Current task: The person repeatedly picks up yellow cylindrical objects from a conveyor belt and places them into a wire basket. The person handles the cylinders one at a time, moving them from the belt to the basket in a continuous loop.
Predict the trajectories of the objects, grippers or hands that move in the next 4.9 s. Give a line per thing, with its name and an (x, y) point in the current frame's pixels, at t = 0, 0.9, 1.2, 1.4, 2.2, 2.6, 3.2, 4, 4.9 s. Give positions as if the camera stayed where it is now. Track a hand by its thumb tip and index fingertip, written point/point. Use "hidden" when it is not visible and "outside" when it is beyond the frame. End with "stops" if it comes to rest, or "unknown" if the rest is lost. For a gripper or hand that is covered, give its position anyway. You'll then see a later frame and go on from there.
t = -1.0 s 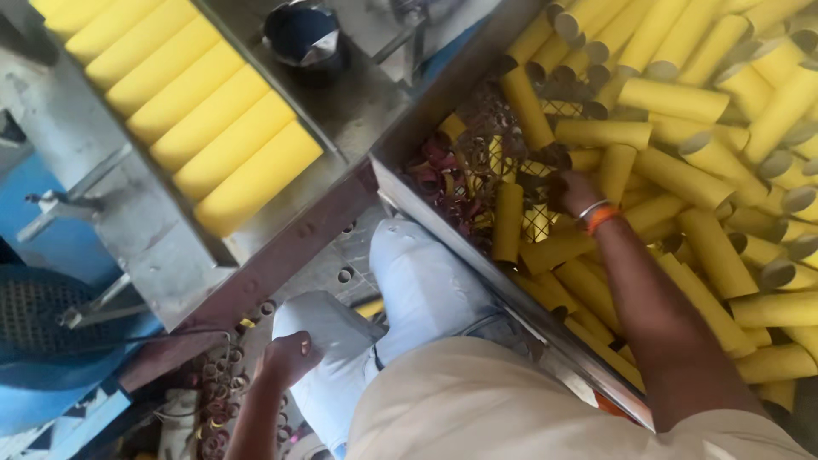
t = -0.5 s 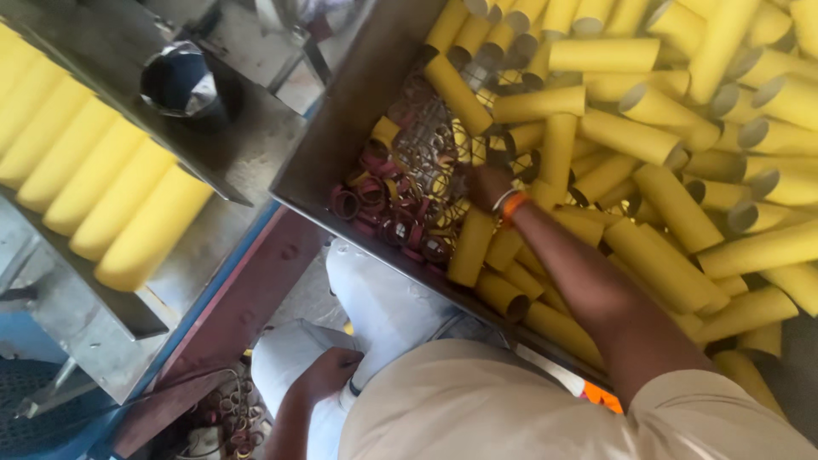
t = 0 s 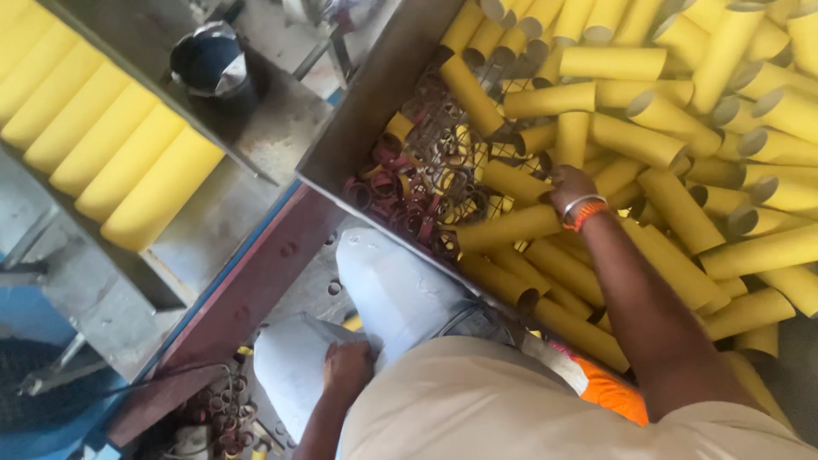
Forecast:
pair of yellow cardboard tubes: (514, 207) (495, 185) (440, 66) (242, 68) (123, 183) stops
pair of yellow cardboard tubes: (514, 98) (514, 98) (514, 98) (514, 98) (514, 98) (514, 98) (545, 108) (186, 194) (130, 200)
left hand: (370, 355)/(370, 354) (392, 351)/(386, 347) (376, 329)/(382, 325) (374, 316)/(363, 312) (372, 291)/(365, 282) (444, 190)/(425, 179) (441, 202)/(423, 184) (279, 222)/(142, 147) (412, 207)/(396, 165)
right hand: (536, 198)/(549, 170) (525, 147)/(537, 118) (517, 37)/outside outside (463, 127)/(464, 121) (492, 145)/(508, 133) (584, 83)/(604, 66) (237, 128)/(209, 94) (497, 192)/(501, 184)

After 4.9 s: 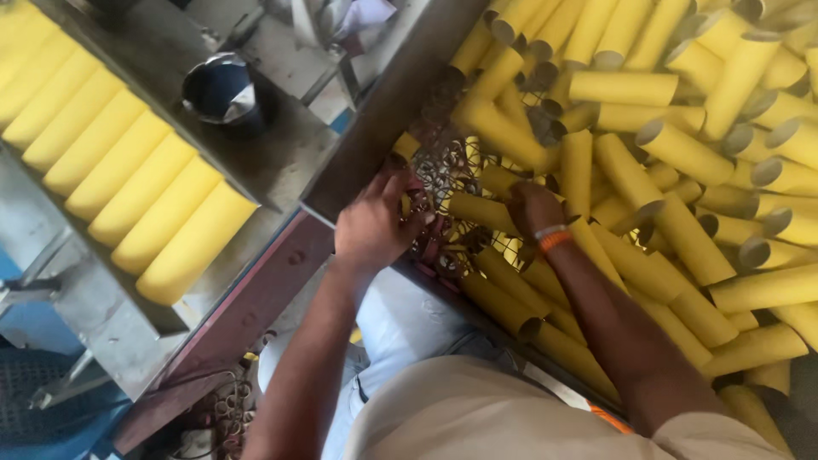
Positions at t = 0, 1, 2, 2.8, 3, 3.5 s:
pair of yellow cardboard tubes: (495, 201) (497, 208) (204, 206) (186, 218) stops
pair of yellow cardboard tubes: (496, 109) (496, 109) (496, 109) (496, 109) (472, 117) (499, 117)
left hand: (425, 217)/(410, 176) (424, 197)/(414, 184) (234, 267)/(96, 208) (435, 226)/(410, 177) (437, 221)/(411, 184) (438, 219)/(421, 199)
right hand: (508, 202)/(512, 194) (524, 238)/(508, 216) (226, 177)/(187, 149) (498, 190)/(506, 169) (477, 162)/(502, 140) (519, 85)/(529, 57)

